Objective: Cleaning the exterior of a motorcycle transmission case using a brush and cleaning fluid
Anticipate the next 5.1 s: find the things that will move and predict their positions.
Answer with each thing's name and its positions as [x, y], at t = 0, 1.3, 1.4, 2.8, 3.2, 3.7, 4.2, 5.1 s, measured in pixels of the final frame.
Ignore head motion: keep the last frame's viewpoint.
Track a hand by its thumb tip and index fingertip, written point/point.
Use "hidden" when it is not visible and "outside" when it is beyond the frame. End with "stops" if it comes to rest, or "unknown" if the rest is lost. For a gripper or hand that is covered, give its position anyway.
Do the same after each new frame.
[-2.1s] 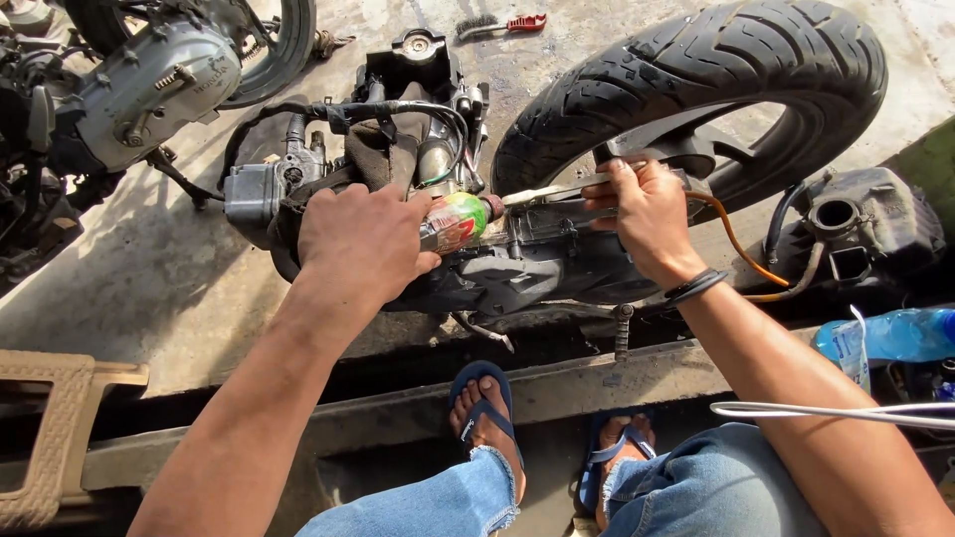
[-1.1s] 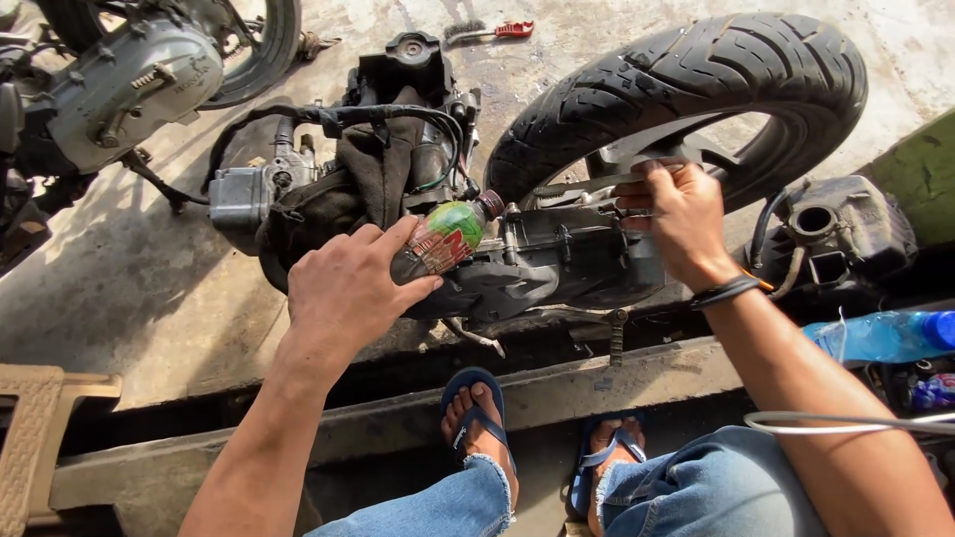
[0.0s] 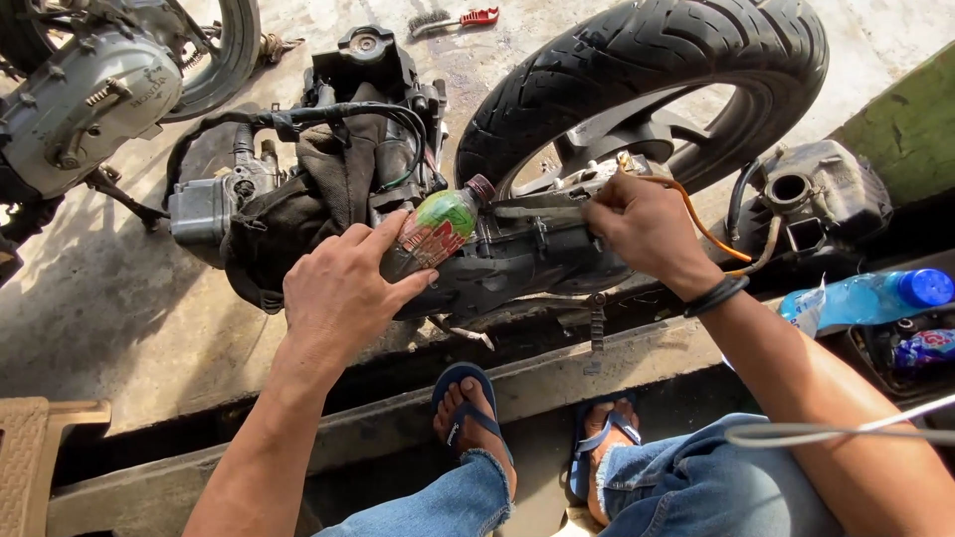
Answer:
plastic bottle with green label: [430, 234] [439, 239] [436, 239] [463, 244] [473, 237] [504, 208] [530, 206] [533, 198]
white toothbrush: [549, 212] [535, 228] [575, 216] [578, 231] [590, 215] [693, 185] [660, 197] [661, 193]
left hand: [428, 275]/[401, 217] [432, 281]/[408, 221] [431, 282]/[404, 224] [461, 282]/[433, 221] [471, 277]/[444, 215] [490, 245]/[485, 180] [525, 245]/[517, 171] [530, 238]/[524, 165]
right hand: [583, 206]/[588, 207] [560, 244]/[543, 235] [615, 236]/[595, 228] [623, 253]/[604, 238] [633, 236]/[616, 224] [741, 179]/[730, 179] [688, 186]/[702, 191] [698, 183]/[699, 188]

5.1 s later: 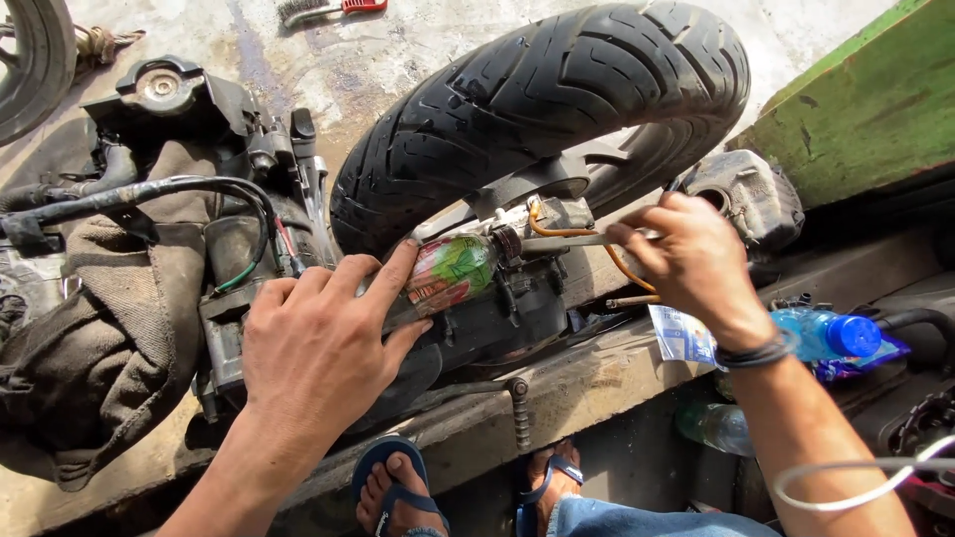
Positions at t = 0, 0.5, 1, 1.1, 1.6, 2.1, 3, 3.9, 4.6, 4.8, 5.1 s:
plastic bottle with green label: [425, 280] [415, 262] [414, 260] [405, 262] [408, 258] [397, 265] [394, 287] [382, 278] [337, 318] [324, 321] [327, 321]
white toothbrush: [579, 240] [580, 241] [564, 246] [588, 242] [568, 233] [562, 233] [570, 226] [559, 224] [534, 238] [548, 229] [541, 232]
left hand: [427, 329]/[407, 242] [377, 264]/[410, 222] [390, 265]/[412, 225] [390, 289]/[401, 225] [402, 294]/[395, 224] [401, 291]/[381, 235] [402, 319]/[378, 254] [389, 314]/[364, 239] [318, 324]/[345, 280] [311, 327]/[337, 283] [324, 321]/[344, 288]
right hand: [618, 230]/[620, 232] [615, 229]/[619, 232] [589, 245]/[602, 243] [626, 231]/[629, 234] [567, 229]/[580, 226] [572, 225]/[589, 221] [590, 213]/[592, 215] [571, 213]/[579, 223] [556, 224]/[572, 235] [569, 210]/[580, 219] [563, 218]/[572, 226]

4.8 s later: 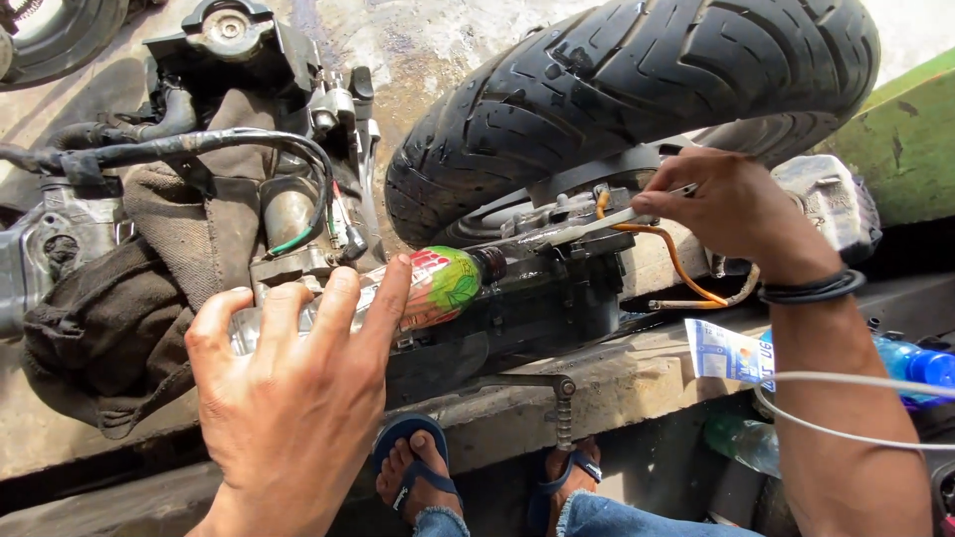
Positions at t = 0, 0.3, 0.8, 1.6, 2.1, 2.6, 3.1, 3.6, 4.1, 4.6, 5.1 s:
plastic bottle with green label: [379, 300] [384, 301] [373, 300] [390, 292] [386, 288] [385, 284] [391, 294] [398, 286] [404, 293] [408, 295] [411, 291]
white toothbrush: [609, 222] [600, 225] [606, 223] [618, 204] [574, 215] [557, 219] [551, 213] [561, 213] [611, 204] [633, 202] [582, 214]
left hand: [366, 305]/[396, 261] [380, 300]/[404, 267] [380, 315]/[388, 263] [387, 309]/[399, 260] [386, 305]/[388, 254] [367, 310]/[383, 249] [386, 315]/[383, 256] [394, 317]/[379, 255] [399, 317]/[384, 259] [397, 318]/[392, 263] [408, 314]/[398, 260]
right hand: [636, 204]/[645, 215] [627, 212]/[635, 222] [646, 209]/[651, 218] [655, 189]/[666, 195] [599, 198]/[618, 199] [569, 206]/[590, 206] [578, 197]/[602, 201] [580, 197]/[607, 198] [640, 191]/[664, 191] [671, 188]/[683, 189] [613, 207]/[632, 206]

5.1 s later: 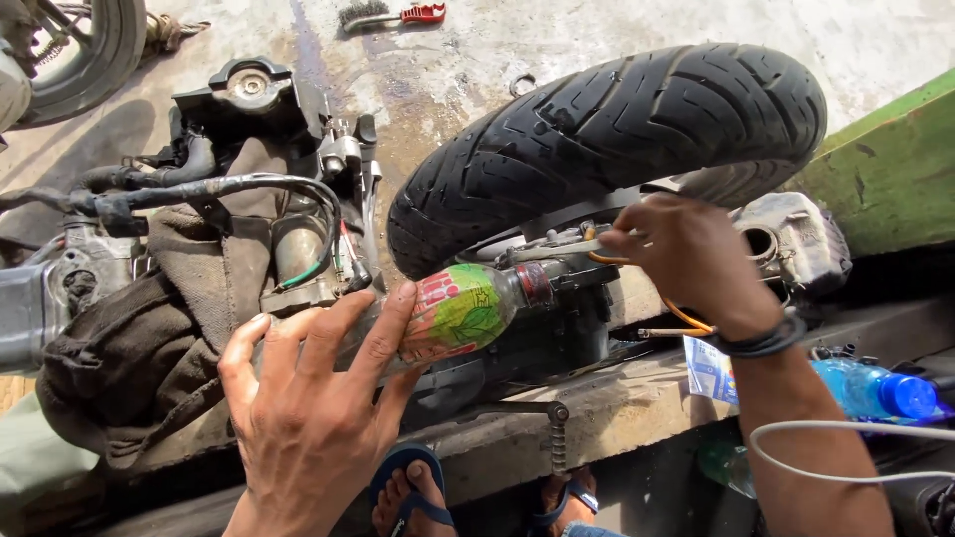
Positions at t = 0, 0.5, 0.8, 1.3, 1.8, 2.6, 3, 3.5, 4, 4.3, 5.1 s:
plastic bottle with green label: [418, 319] [422, 315] [413, 310] [406, 307] [419, 309] [423, 306] [423, 308] [422, 311] [435, 306] [438, 305] [471, 326]
white toothbrush: [575, 248] [595, 228] [582, 232] [584, 227] [590, 225] [571, 234] [595, 223] [581, 239] [582, 245] [599, 249] [669, 290]
left hand: [413, 341]/[406, 291] [401, 342]/[410, 283] [407, 339]/[408, 277] [395, 357]/[400, 280] [412, 346]/[421, 277] [409, 347]/[422, 278] [414, 329]/[423, 277] [425, 336]/[423, 280] [434, 339]/[430, 279] [444, 348]/[416, 280] [458, 363]/[459, 306]
right hand: [602, 241]/[620, 240] [621, 209]/[658, 247] [611, 213]/[628, 224] [613, 214]/[630, 224] [626, 215]/[642, 215] [601, 227]/[625, 238] [629, 213]/[647, 214] [606, 223]/[621, 228] [601, 239]/[620, 231] [637, 242]/[642, 247] [709, 309]/[703, 314]

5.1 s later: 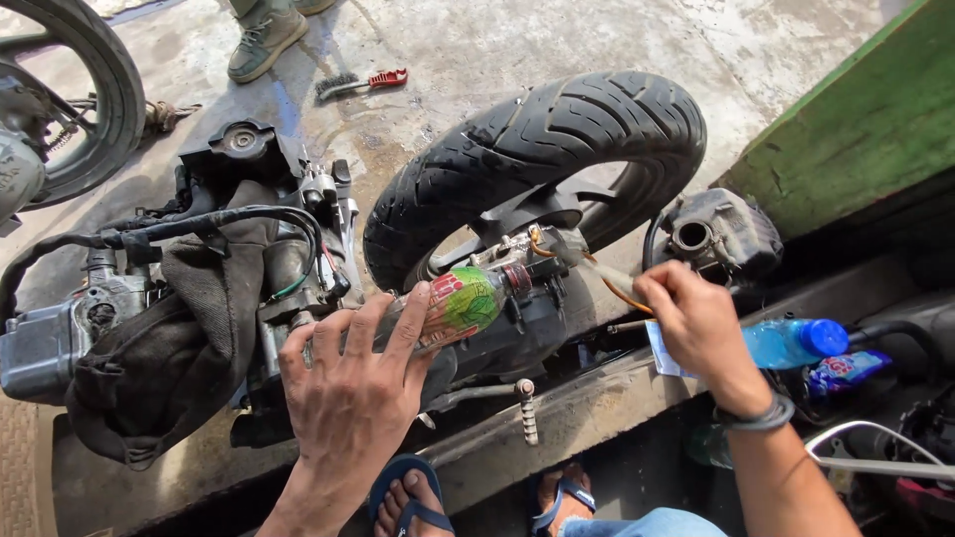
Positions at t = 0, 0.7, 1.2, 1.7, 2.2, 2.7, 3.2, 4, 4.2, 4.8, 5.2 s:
plastic bottle with green label: [433, 312] [433, 333] [427, 339] [401, 328] [405, 331] [419, 332] [419, 330] [437, 344] [434, 341] [436, 335] [437, 326]
white toothbrush: [609, 274] [566, 280] [573, 281] [572, 278] [565, 282] [549, 289] [569, 284] [559, 282] [569, 282] [559, 280] [568, 280]
left hand: [427, 348]/[419, 292] [428, 373]/[418, 316] [419, 377]/[421, 316] [402, 371]/[372, 304] [405, 378]/[377, 311] [416, 375]/[396, 311] [414, 377]/[393, 312] [423, 387]/[422, 320] [419, 387]/[420, 321] [426, 374]/[431, 313] [425, 368]/[433, 304]
right hand: [643, 284]/[641, 291] [590, 273]/[590, 267] [598, 275]/[598, 274] [599, 275]/[597, 274] [594, 277]/[592, 276] [579, 279]/[577, 281] [593, 288]/[603, 282] [590, 285]/[589, 278] [593, 283]/[596, 271] [586, 287]/[582, 285] [587, 286]/[584, 284]

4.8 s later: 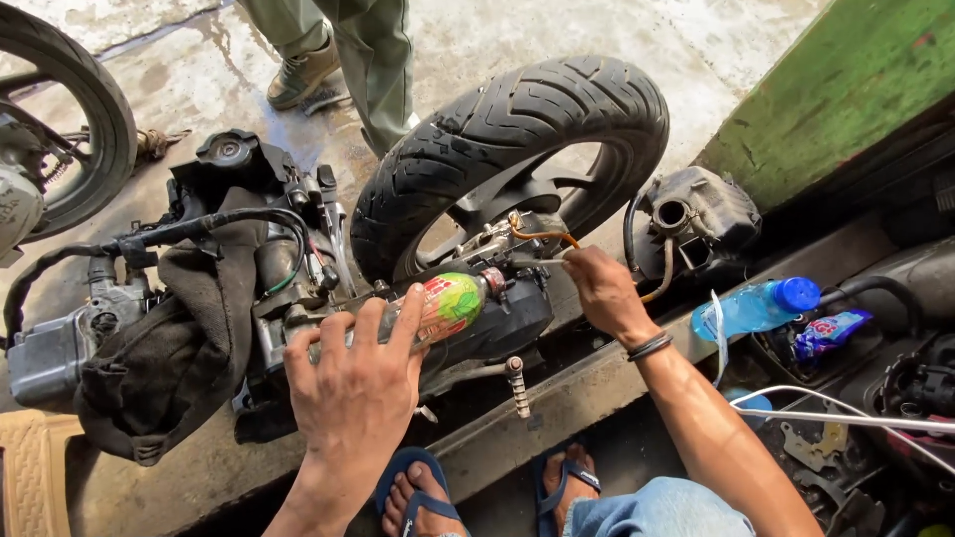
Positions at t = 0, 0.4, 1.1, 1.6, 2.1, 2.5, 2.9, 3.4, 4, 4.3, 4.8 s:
plastic bottle with green label: [422, 313] [423, 306] [420, 279] [410, 286] [414, 296] [415, 294] [425, 291] [432, 292] stops
white toothbrush: [543, 263] [551, 262] [559, 264] [564, 259] [555, 254] [548, 247] [556, 253] [546, 271] [546, 267] [548, 276] [559, 273]
left hand: [416, 353]/[415, 291] [416, 347]/[417, 283] [388, 304]/[420, 261] [397, 310]/[399, 257] [398, 322]/[404, 271] [411, 326]/[403, 273] [413, 325]/[407, 275] [418, 326]/[414, 269] [415, 324]/[407, 271] [425, 326]/[411, 273] [426, 334]/[403, 278]
right hand: [570, 266]/[566, 266] [570, 266]/[568, 264] [580, 266]/[576, 265] [583, 261]/[580, 261] [576, 260]/[576, 261] [577, 251]/[578, 261] [575, 261]/[569, 284] [563, 283]/[558, 304] [561, 277]/[561, 296] [562, 283]/[563, 300] [582, 273]/[578, 283]

